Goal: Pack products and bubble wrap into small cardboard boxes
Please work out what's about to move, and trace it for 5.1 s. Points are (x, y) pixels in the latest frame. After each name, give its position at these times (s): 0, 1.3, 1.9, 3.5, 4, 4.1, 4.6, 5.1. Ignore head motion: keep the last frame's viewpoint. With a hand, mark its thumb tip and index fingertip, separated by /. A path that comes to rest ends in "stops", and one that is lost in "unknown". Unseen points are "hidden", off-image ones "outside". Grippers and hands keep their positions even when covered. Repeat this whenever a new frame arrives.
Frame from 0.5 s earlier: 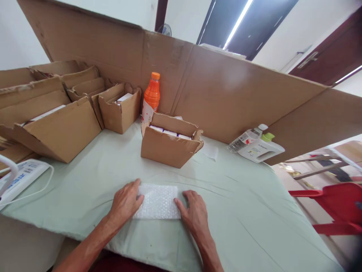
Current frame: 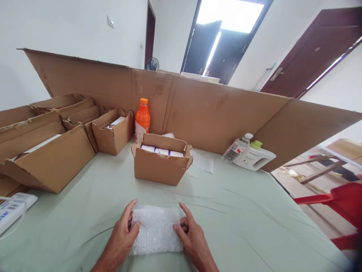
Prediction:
cardboard box with purple-and-white products: (161, 162) (161, 162) (161, 162) (296, 187) stops
rectangular bubble wrap piece: (156, 230) (166, 151) (165, 151) hidden hidden hidden hidden hidden
left hand: (139, 218)/(136, 200) (151, 148)/(152, 148) (163, 141)/(158, 149) (155, 216)/(160, 208) (137, 187)/(143, 179) (130, 181)/(135, 175) (124, 177)/(129, 171) (187, 254)/(195, 195)
right hand: (177, 222)/(178, 203) (183, 150)/(179, 149) (180, 149)/(174, 152) (303, 199)/(330, 202) unknown

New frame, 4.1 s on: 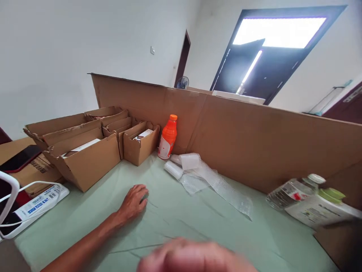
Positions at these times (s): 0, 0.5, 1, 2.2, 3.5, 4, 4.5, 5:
cardboard box with white product carton: (141, 143) (141, 143) (141, 143) (141, 143) (155, 226) (184, 210) (187, 211) (188, 209)
square bubble wrap sheet: (191, 161) (191, 161) (191, 161) (191, 161) (191, 161) (191, 161) (192, 161) (245, 193)
left hand: (145, 200)/(152, 194) (141, 193)/(146, 188) outside/(229, 252) (137, 211)/(140, 199) (127, 236)/(124, 205) unknown

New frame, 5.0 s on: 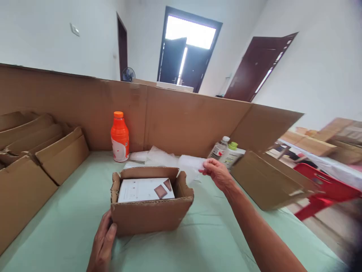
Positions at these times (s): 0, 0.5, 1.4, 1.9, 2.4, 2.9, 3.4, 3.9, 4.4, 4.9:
cardboard box with white product carton: (150, 204) (148, 204) (148, 204) (149, 192) (145, 188) stops
square bubble wrap sheet: (191, 166) (217, 252) outside outside outside outside outside outside outside outside
left hand: (114, 219)/(116, 205) outside/(153, 270) (124, 258)/(125, 247) (126, 212)/(121, 198) outside outside outside outside (120, 251)/(130, 234) outside
right hand: (202, 163)/(205, 164) (227, 239)/(222, 231) (200, 256)/(194, 241) (172, 218)/(171, 203) outside/(182, 269) outside outside/(185, 267) (176, 262)/(177, 247) outside outside

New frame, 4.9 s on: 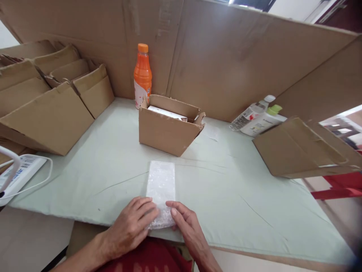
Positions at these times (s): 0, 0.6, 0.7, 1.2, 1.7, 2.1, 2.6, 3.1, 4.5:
square bubble wrap sheet: (161, 193) (159, 182) (161, 182) (160, 194) (155, 191) (163, 196) (192, 162) (198, 118) (201, 118)
left hand: (141, 222)/(159, 214) (148, 196)/(150, 179) (146, 204)/(153, 187) (151, 187)/(154, 178) (155, 190)/(157, 187) (160, 208)/(164, 196) (160, 175)/(165, 165) (158, 164)/(159, 158) (144, 150)/(143, 147)
right hand: (172, 208)/(165, 206) (165, 202)/(157, 195) (165, 201)/(157, 196) (164, 196)/(165, 184) (164, 195)/(165, 189) (172, 190)/(171, 191) (195, 163)/(195, 158) (203, 119)/(201, 116) (216, 132)/(211, 135)

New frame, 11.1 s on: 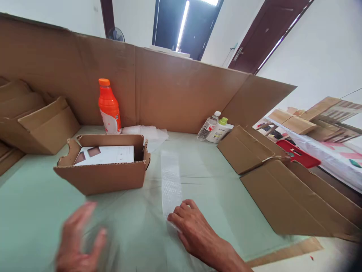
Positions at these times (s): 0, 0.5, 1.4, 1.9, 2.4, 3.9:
long bubble wrap strip: (171, 185) (165, 208) (159, 201) (158, 208) (156, 217) (149, 147)
left hand: (102, 226)/(94, 205) (148, 230)/(148, 205) (149, 226)/(150, 207) (146, 220)/(147, 203) (145, 219)/(146, 201) (128, 206)/(134, 194)
right hand: (184, 225)/(174, 226) (185, 231)/(178, 223) (171, 233)/(163, 227) (167, 234)/(161, 223) (163, 231)/(159, 219) (146, 139)/(149, 140)

